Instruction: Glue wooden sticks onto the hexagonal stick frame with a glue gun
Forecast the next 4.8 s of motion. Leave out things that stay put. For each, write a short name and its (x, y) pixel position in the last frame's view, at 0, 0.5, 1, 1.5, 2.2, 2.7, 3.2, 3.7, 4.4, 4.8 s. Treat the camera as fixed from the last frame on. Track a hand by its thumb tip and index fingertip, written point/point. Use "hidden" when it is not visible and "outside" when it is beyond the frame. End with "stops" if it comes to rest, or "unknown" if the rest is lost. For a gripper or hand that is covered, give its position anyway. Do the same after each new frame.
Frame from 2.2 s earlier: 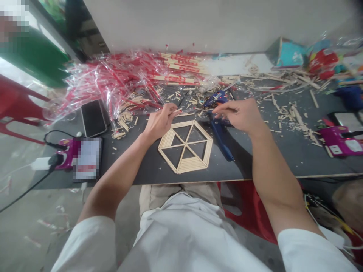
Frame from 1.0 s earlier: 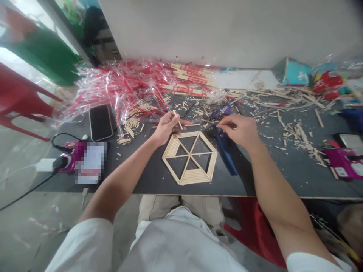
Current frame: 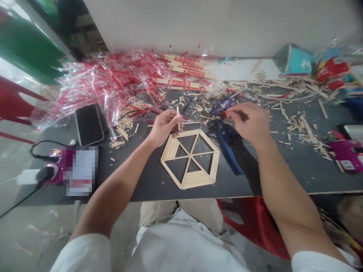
short wooden stick: (179, 119) (179, 118) (183, 120) (182, 117) (183, 119) (185, 119) (184, 120) (185, 119) (191, 120) (189, 119)
blue hand cutter: (228, 145) (228, 145) (230, 144) (231, 129) (202, 127) stops
left hand: (184, 115)/(177, 119) (183, 115)/(177, 120) (185, 122)/(176, 121) (185, 116)/(188, 124) (188, 117)/(184, 130) (186, 120)/(184, 130) (185, 120)/(184, 131) (186, 120)/(180, 132) (188, 120)/(188, 132) (188, 120)/(188, 131)
right hand: (229, 111)/(225, 114) (223, 116)/(221, 117) (220, 151)/(230, 127) (225, 135)/(224, 137) (200, 133)/(195, 135) (200, 134)/(192, 131) (199, 133)/(191, 132) (199, 134)/(191, 130) (198, 134)/(201, 143) (199, 136)/(203, 145)

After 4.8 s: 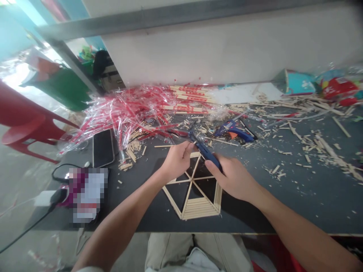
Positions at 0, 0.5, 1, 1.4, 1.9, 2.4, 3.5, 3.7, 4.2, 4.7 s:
short wooden stick: (194, 143) (196, 145) (197, 147) (197, 148) (198, 148) (200, 149) (200, 148) (200, 147) (196, 146) (182, 139)
blue hand cutter: (207, 153) (211, 158) (211, 162) (211, 163) (210, 163) (214, 164) (211, 161) (211, 160) (222, 144) (234, 158)
left hand: (193, 144)/(194, 154) (195, 147)/(196, 157) (194, 148)/(197, 158) (194, 149)/(195, 158) (195, 149)/(193, 160) (196, 151)/(196, 159) (193, 152)/(198, 157) (193, 151)/(199, 155) (196, 147)/(198, 154) (182, 139)/(187, 135)
right hand: (205, 160)/(210, 168) (205, 166)/(213, 173) (204, 171)/(207, 171) (204, 174)/(207, 171) (206, 171)/(207, 169) (209, 174)/(205, 167) (208, 169)/(213, 173) (208, 167)/(214, 171) (218, 151)/(220, 156) (231, 162)/(232, 148)

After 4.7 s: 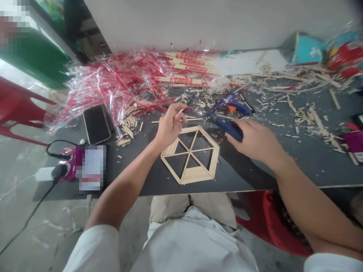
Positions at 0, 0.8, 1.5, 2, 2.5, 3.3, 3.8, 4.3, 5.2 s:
short wooden stick: (179, 113) (174, 115) (190, 120) (195, 122) (195, 124) (193, 124) (193, 124) (193, 125) (194, 128)
blue hand cutter: (230, 128) (268, 133) (270, 138) stops
left hand: (180, 112)/(185, 109) (178, 113)/(180, 115) (188, 122)/(191, 126) (186, 121)/(193, 123) (189, 122)/(194, 124) (193, 124)/(193, 126) (188, 123)/(193, 126) (188, 126)/(193, 130) (189, 126)/(193, 129)
right hand: (227, 134)/(229, 121) (255, 133)/(257, 125) (190, 126)/(196, 121) (197, 122)/(199, 120) (198, 123)/(200, 122) (199, 126)/(199, 127) (199, 127)/(199, 129) stops

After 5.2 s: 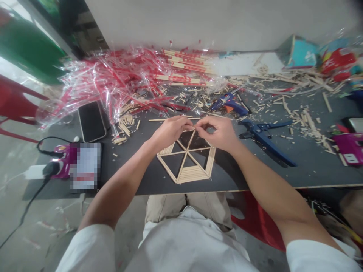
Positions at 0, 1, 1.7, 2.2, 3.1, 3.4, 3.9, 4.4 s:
short wooden stick: (192, 127) (194, 128) (194, 128) (194, 127) (196, 123) (196, 123) (195, 123) (181, 111)
left hand: (186, 125)/(191, 128) (192, 123)/(193, 129) (188, 125)/(192, 130) (192, 120)/(191, 128) (194, 123)/(191, 132) (194, 124)/(191, 134) (194, 125)/(190, 136) (182, 110)/(182, 117)
right hand: (197, 128)/(196, 131) (196, 127)/(196, 129) (195, 129)/(197, 131) (197, 125)/(201, 124) (201, 123)/(199, 122) (201, 123)/(200, 120) (196, 125)/(205, 119) (221, 106)/(217, 105)

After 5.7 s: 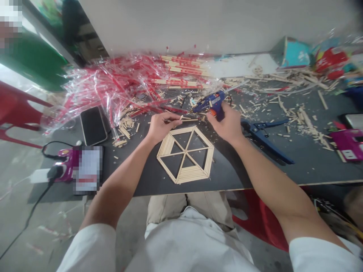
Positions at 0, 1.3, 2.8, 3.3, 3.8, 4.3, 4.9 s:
short wooden stick: (177, 119) (178, 120) (173, 113) (173, 114) (184, 121) (188, 125) (180, 131)
blue hot glue gun: (212, 102) (212, 102) (209, 106) (212, 103) (218, 100) (221, 101) (221, 101)
left hand: (182, 122)/(180, 121) (183, 123)/(181, 122) (176, 107)/(173, 113) (176, 107)/(173, 114) (188, 122)/(183, 123) (196, 131)/(189, 127) (178, 129)/(176, 130)
right hand: (205, 115)/(214, 113) (207, 112)/(211, 110) (207, 117)/(212, 116) (209, 115)/(213, 113) (208, 115)/(207, 113) (190, 129)/(193, 127) (186, 133)/(181, 137)

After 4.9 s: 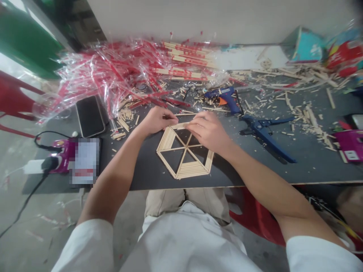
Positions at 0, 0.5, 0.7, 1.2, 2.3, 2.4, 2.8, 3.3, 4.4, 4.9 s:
short wooden stick: (181, 125) (179, 126) (179, 126) (179, 126) (192, 123) (192, 123) (192, 123) (192, 124) (190, 123) (185, 125)
left hand: (180, 123)/(177, 124) (179, 123)/(177, 124) (179, 123)/(177, 124) (178, 123)/(177, 124) (191, 129)/(191, 130) (190, 128)/(190, 130) (189, 127)/(190, 128) (190, 128)/(187, 127) (189, 121)/(184, 123) (178, 123)/(177, 122)
right hand: (188, 128)/(182, 131) (185, 128)/(180, 132) (185, 128)/(179, 132) (183, 128)/(182, 133) (197, 121)/(195, 123) (198, 121)/(196, 123) (198, 121)/(195, 124) (197, 122)/(195, 124) stops

